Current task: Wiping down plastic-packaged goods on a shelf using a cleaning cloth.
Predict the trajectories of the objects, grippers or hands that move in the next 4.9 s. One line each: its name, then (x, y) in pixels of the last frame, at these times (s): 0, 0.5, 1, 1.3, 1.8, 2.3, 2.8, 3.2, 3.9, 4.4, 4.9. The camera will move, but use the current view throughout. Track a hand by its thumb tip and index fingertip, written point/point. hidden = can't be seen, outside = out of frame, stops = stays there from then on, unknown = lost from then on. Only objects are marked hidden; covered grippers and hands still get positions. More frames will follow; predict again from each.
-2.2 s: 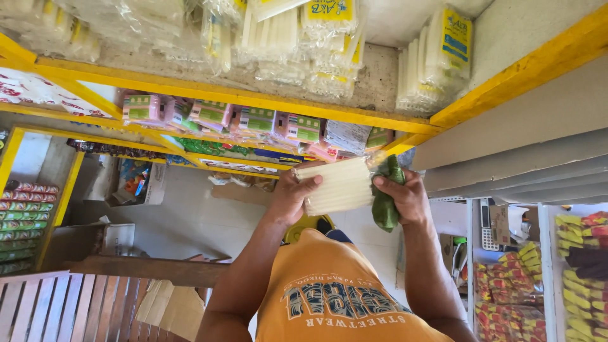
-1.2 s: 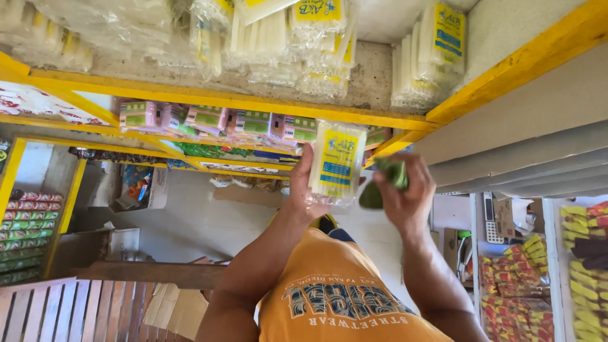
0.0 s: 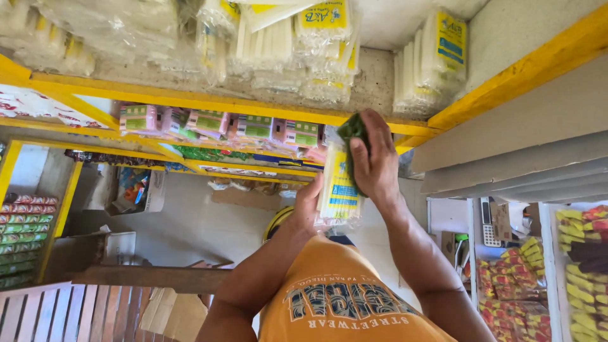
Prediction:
pack of white candles with yellow label: (340, 182) (350, 185) (343, 170) (353, 193) (340, 180) (338, 192) (325, 175) (322, 180) (323, 205) (322, 186) (338, 193)
green cleaning cloth: (353, 144) (375, 190) (363, 204) (383, 186) (363, 212) (367, 217) (343, 202) (310, 215) (323, 181) (338, 207) (359, 211)
left hand: (319, 175)/(345, 171) (346, 185)/(345, 155) (347, 165)/(340, 173) (360, 190)/(350, 197) (337, 168)/(329, 171) (317, 159)/(317, 163) (310, 185)/(307, 152) (297, 171)/(324, 154) (301, 165)/(337, 159) (304, 158)/(331, 146) (341, 191)/(336, 187)
right hand: (353, 141)/(362, 111) (365, 171)/(372, 169) (347, 193)/(355, 182) (371, 168)/(376, 166) (346, 202)/(352, 195) (351, 213)/(356, 202) (332, 209)/(340, 189) (300, 241)/(300, 191) (320, 190)/(321, 153) (334, 192)/(338, 173) (354, 192)/(355, 183)

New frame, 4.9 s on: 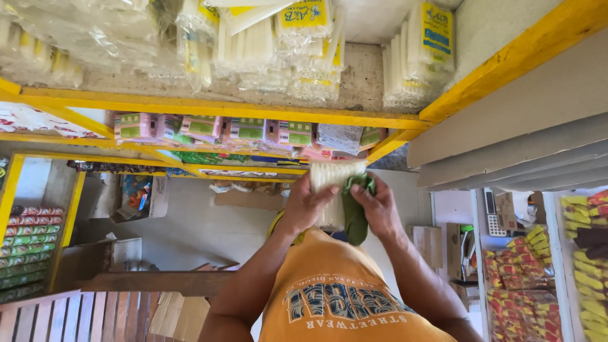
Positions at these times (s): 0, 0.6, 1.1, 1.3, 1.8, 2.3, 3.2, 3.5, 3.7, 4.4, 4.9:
pack of white candles with yellow label: (334, 190) (334, 177) (364, 179) (373, 178) (394, 179) (386, 219) (387, 203) (391, 207) (388, 206) (373, 199) (372, 211)
green cleaning cloth: (356, 207) (353, 224) (378, 231) (388, 229) (385, 223) (424, 195) (417, 216) (424, 217) (446, 201) (402, 207) (393, 194)
left hand: (337, 187)/(332, 184) (333, 170)/(326, 168) (356, 171)/(352, 162) (369, 173)/(356, 154) (358, 165)/(378, 161) (375, 184)/(407, 193) (384, 204)/(390, 190) (394, 208)/(394, 203) (388, 207)/(386, 203) (375, 200)/(372, 197) (381, 206)/(377, 202)
right hand: (350, 188)/(351, 179) (348, 204)/(346, 204) (368, 211)/(368, 206) (380, 208)/(382, 204) (389, 216)/(394, 199) (414, 198)/(439, 165) (416, 192)/(413, 189) (422, 192)/(422, 201) (457, 175)/(453, 187) (404, 185)/(403, 192) (383, 183)/(387, 167)

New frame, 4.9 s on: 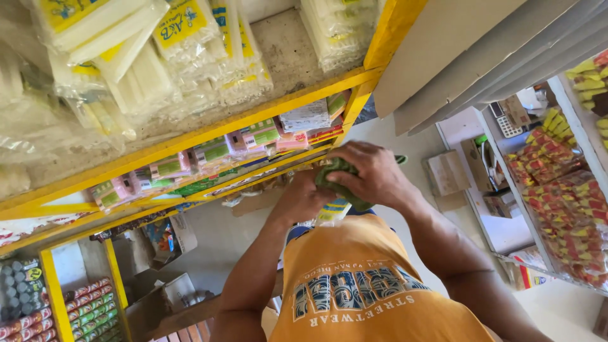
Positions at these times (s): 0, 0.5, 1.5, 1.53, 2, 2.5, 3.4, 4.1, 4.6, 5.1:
pack of white candles with yellow label: (333, 201) (332, 166) (325, 141) (325, 141) (324, 145) (306, 166) (276, 221) (232, 223) (229, 220) (268, 214)
green cleaning cloth: (342, 181) (384, 162) (348, 196) (349, 195) (347, 194) (332, 193) (240, 215) (239, 266) (234, 245) (257, 189)
left hand: (340, 193)/(335, 190) (319, 165)/(321, 155) (325, 153)/(311, 137) (325, 155)/(312, 139) (325, 162)/(310, 143) (304, 158)/(295, 153) (242, 214)/(261, 186) (215, 241)/(231, 214) (219, 229)/(229, 201) (239, 215)/(267, 192)
right hand: (327, 174)/(327, 155) (409, 126)/(380, 134) (346, 169)/(344, 183) (352, 164)/(349, 179) (353, 169)/(350, 175) (326, 148)/(315, 136) (246, 216)/(211, 189) (264, 292)/(228, 261) (246, 261)/(218, 223) (251, 186)/(241, 157)

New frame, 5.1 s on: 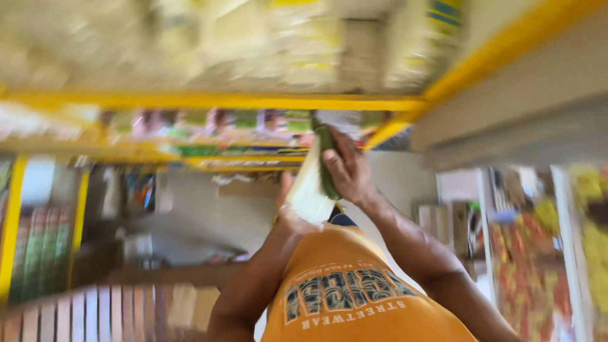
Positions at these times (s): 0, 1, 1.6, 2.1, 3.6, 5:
pack of white candles with yellow label: (310, 188) (271, 189) (257, 194) (359, 146) (357, 178) (384, 149)
green cleaning cloth: (327, 160) (298, 172) (291, 215) (344, 159) (395, 152) (376, 163)
left hand: (283, 174)/(320, 169) (262, 214)/(255, 207) (247, 198)/(277, 163) (325, 143)/(365, 143) (347, 152)/(375, 162) (352, 115)/(390, 136)
right hand: (325, 154)/(328, 125) (293, 156)/(301, 163) (283, 233)/(286, 224) (343, 202)/(341, 157) (395, 149)/(398, 141) (350, 193)/(346, 165)

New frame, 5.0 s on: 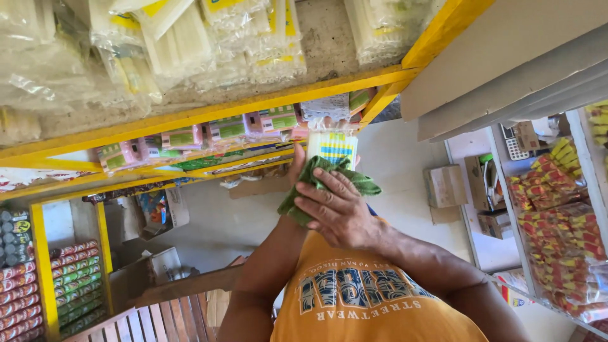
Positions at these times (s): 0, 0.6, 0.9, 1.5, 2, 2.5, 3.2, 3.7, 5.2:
pack of white candles with yellow label: (333, 160) (324, 169) (320, 173) (328, 161) (329, 164) (332, 167) (320, 153) (304, 157) (323, 184)
green cleaning cloth: (323, 185) (313, 161) (337, 147) (345, 177) (353, 164) (359, 163) (331, 188) (327, 179) (339, 151)
left hand: (289, 138)/(334, 145) (293, 153)/(330, 143) (304, 164)/(324, 143) (311, 144)/(302, 135) (312, 150)/(319, 152) (315, 150)/(326, 155) (296, 158)/(325, 140) (287, 164)/(306, 136) (330, 191)/(324, 164)
right hand: (307, 225)/(294, 198) (301, 184)/(290, 157) (339, 136)/(342, 116) (339, 170)/(341, 158) (335, 158)/(348, 145) (350, 151)/(349, 155) (329, 199)/(326, 160) (322, 198)/(325, 160) (350, 155)/(350, 130)

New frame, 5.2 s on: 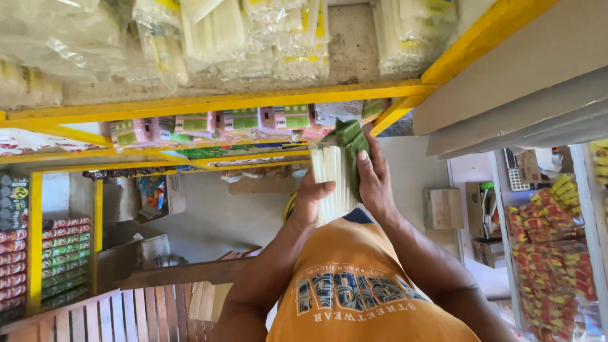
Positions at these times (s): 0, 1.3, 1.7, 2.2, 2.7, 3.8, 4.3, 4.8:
pack of white candles with yellow label: (332, 182) (327, 170) (330, 170) (326, 167) (306, 168) (301, 175) (311, 175) (322, 172)
green cleaning cloth: (351, 152) (353, 174) (357, 164) (353, 164) (330, 185) (317, 147) (340, 154) (371, 149)
left hand: (338, 189)/(333, 164) (318, 160)/(321, 166) (324, 165)/(323, 163) (322, 162)/(318, 160) (261, 180)/(280, 173) (281, 183)/(307, 165) (271, 176)/(296, 158) (309, 169)/(307, 166)
right hand: (361, 156)/(363, 133) (347, 165)/(345, 158) (353, 154)/(352, 150) (340, 170)/(340, 151) (336, 196)/(319, 194) (314, 177)/(308, 151) (333, 149)/(330, 145) (379, 124)/(374, 131)

